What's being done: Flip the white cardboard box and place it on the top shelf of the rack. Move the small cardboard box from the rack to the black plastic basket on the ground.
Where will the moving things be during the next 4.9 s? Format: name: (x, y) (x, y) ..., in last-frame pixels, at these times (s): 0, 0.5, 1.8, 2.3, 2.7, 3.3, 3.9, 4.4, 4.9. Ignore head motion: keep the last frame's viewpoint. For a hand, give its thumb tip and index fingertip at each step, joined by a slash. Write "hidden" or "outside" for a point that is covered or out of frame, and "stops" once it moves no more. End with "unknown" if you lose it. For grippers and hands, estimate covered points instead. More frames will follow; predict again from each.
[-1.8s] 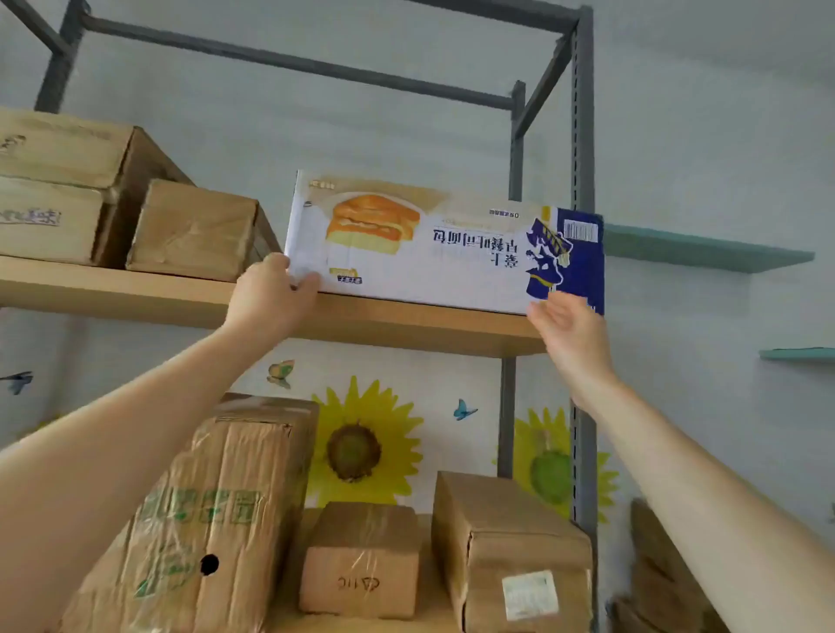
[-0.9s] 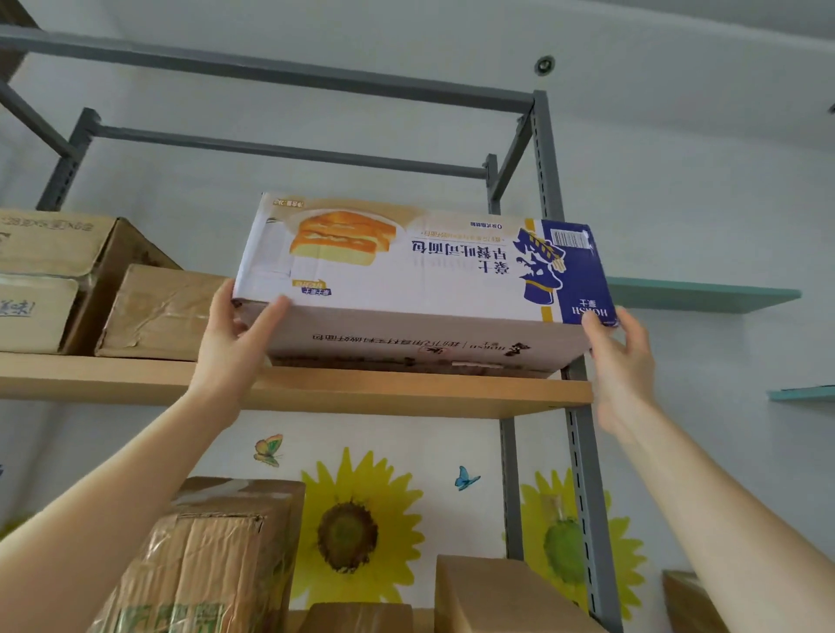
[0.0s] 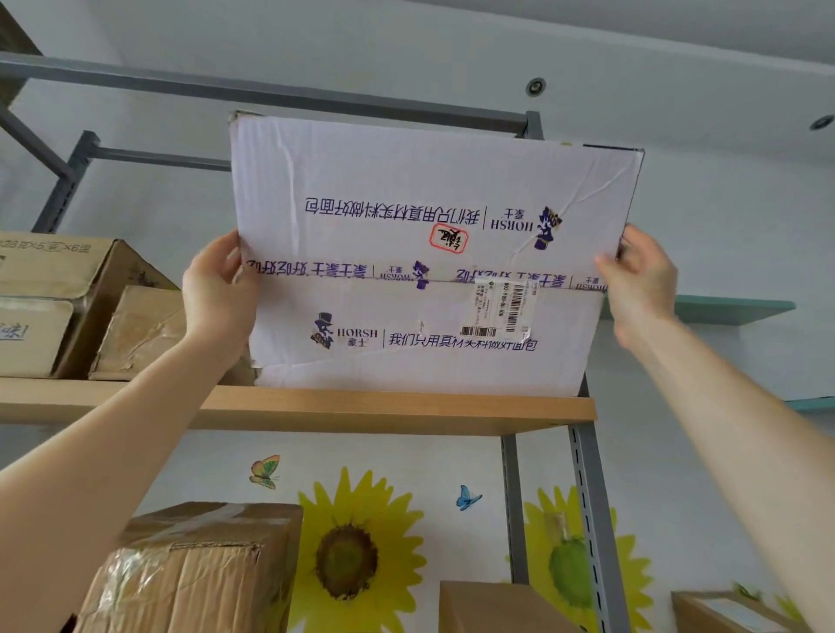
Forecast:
white and blue bread carton: (428, 258) (427, 261) (420, 326) (427, 337) (413, 339) (231, 347) stops
small brown cardboard box: (146, 335) (146, 335) (146, 335) (146, 335) (146, 335) (107, 333) outside outside outside
left hand: (244, 257)/(233, 224) (262, 271)/(266, 306) (275, 291)/(265, 283) (299, 358)/(260, 341) (242, 356)/(230, 343) (114, 297)/(117, 305) outside/(8, 465) outside outside
right hand: (602, 264)/(600, 230) (580, 291)/(565, 322) (576, 314)/(570, 307) (568, 360)/(587, 332) (501, 367)/(518, 351) (213, 301)/(201, 327) (98, 477)/(121, 454) outside/(87, 597) outside

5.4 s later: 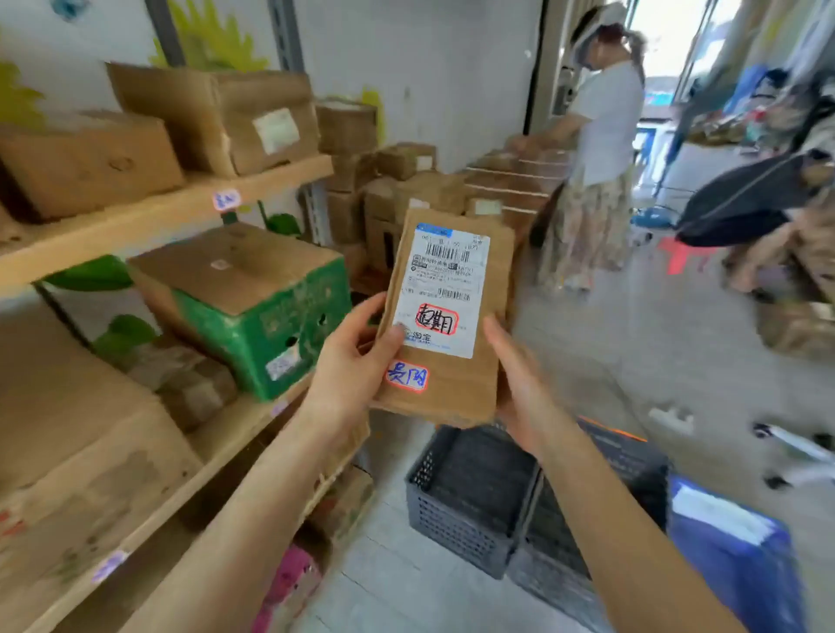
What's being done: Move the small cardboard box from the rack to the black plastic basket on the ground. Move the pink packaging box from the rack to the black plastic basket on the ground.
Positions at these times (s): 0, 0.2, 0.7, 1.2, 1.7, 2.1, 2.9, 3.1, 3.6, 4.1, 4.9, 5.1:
small brown cardboard box: (444, 317) (564, 387) (634, 438) (580, 480) (574, 471) (588, 419) hidden hidden hidden hidden hidden hidden
left hand: (403, 327)/(398, 292) (530, 391)/(524, 371) (614, 446)/(603, 442) (567, 490)/(558, 504) (563, 483)/(555, 497) (539, 401)/(530, 409) unknown
right hand: (478, 315)/(452, 314) (589, 393)/(567, 396) (653, 450)/(645, 450) (591, 486)/(586, 492) (591, 478)/(589, 482) (560, 386)/(558, 392) unknown

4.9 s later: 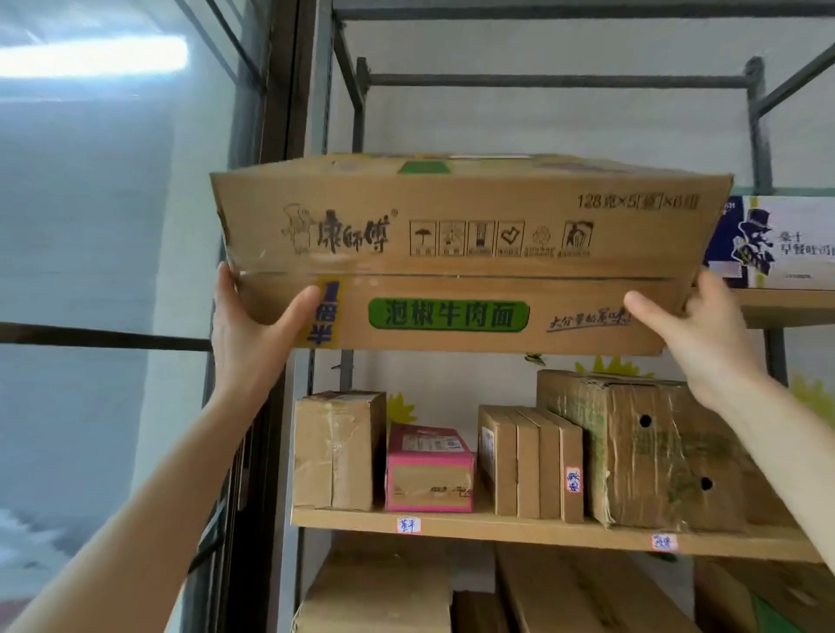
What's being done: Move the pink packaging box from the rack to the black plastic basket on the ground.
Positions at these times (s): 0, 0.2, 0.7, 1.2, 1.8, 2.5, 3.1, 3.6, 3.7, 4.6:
large brown instant noodle carton: (470, 251) (466, 268) (452, 286) (463, 245) (453, 213) (451, 221) (441, 231) (444, 252) stops
left hand: (317, 289)/(245, 253) (319, 376)/(247, 336) (304, 461)/(240, 419) (270, 275)/(221, 271) (315, 238)/(310, 228) (308, 244)/(316, 269) (318, 262)/(327, 274) (297, 343)/(302, 343) (287, 377)/(297, 379) (283, 454)/(282, 451)
right hand: (624, 295)/(654, 264) (618, 384)/(646, 346) (602, 482)/(624, 436) (635, 299)/(658, 288) (603, 247)/(625, 235) (614, 254)/(629, 244) (572, 270)/(586, 265) (485, 351)/(490, 335) (423, 388)/(425, 376) (350, 466)/(365, 436)

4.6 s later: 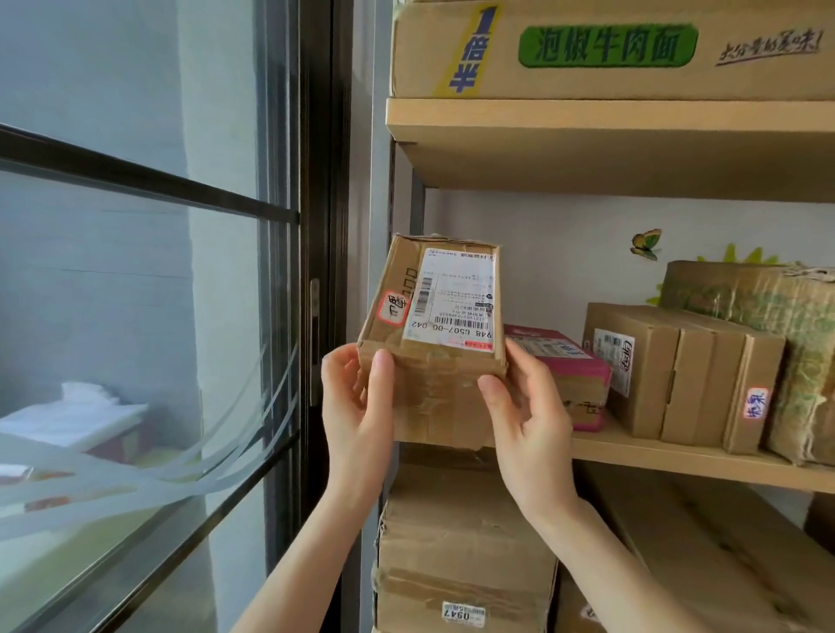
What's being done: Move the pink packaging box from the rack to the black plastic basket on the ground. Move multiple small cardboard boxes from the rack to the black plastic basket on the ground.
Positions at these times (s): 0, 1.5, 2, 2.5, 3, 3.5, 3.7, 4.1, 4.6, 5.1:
taped brown cardboard box: (433, 339) (415, 345) stops
pink packaging box: (561, 372) (576, 355) (662, 438) hidden hidden hidden hidden hidden hidden hidden
left hand: (385, 352)/(381, 347) (517, 395)/(515, 407) (622, 502)/(607, 470) unknown
right hand: (483, 373)/(493, 332) (617, 433)/(649, 400) (762, 517)/(768, 494) unknown

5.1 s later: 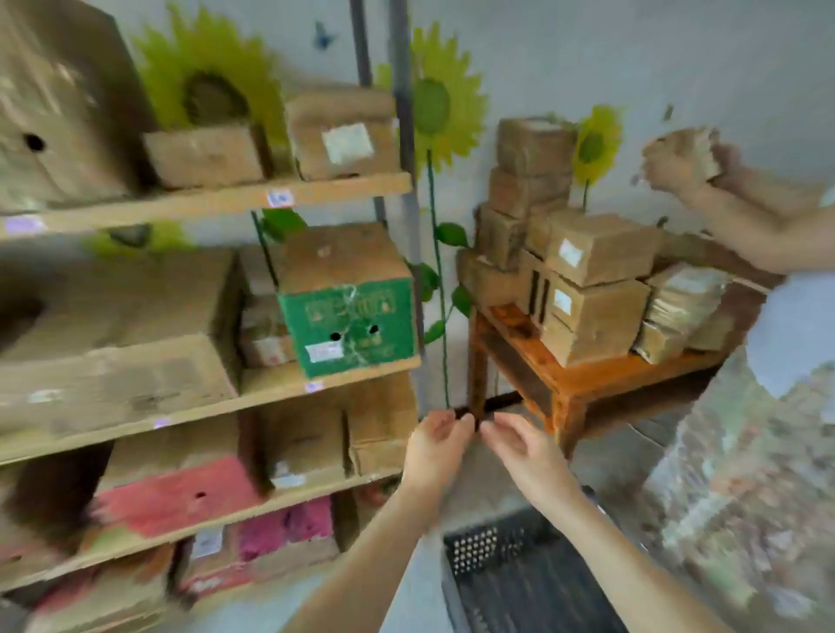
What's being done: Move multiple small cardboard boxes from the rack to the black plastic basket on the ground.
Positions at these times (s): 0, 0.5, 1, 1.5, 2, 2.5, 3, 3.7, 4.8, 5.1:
flat brown cardboard mailer box: outside outside outside outside outside outside (358, 527) outside outside outside
left hand: (471, 419)/(464, 420) outside outside outside outside outside (280, 543)/(312, 494) outside outside (581, 545)/(577, 550)
right hand: (480, 425)/(483, 417) outside outside outside outside outside outside/(363, 628) outside outside (612, 543)/(615, 541)

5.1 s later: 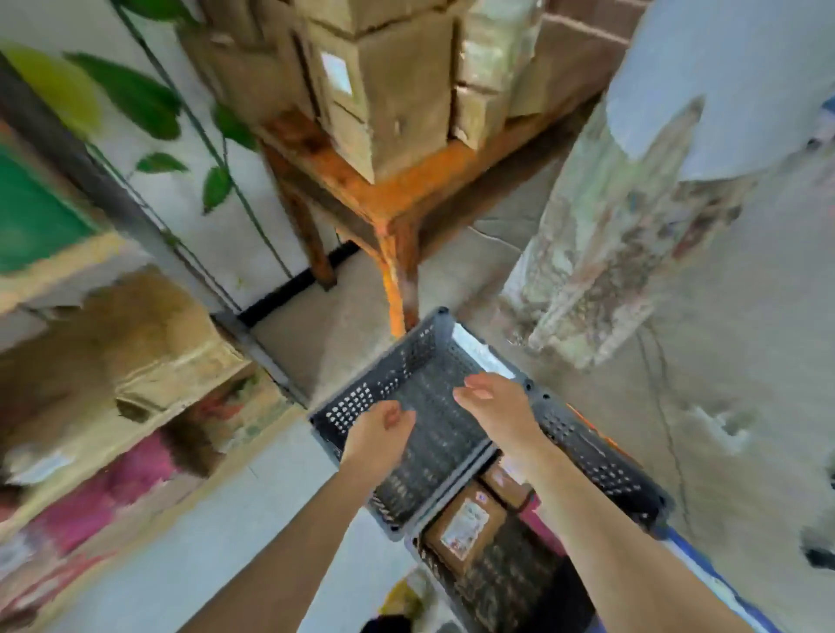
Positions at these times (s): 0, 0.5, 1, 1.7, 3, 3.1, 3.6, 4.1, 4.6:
flat brown cardboard mailer box: hidden hidden hidden hidden hidden hidden hidden outside (495, 551)

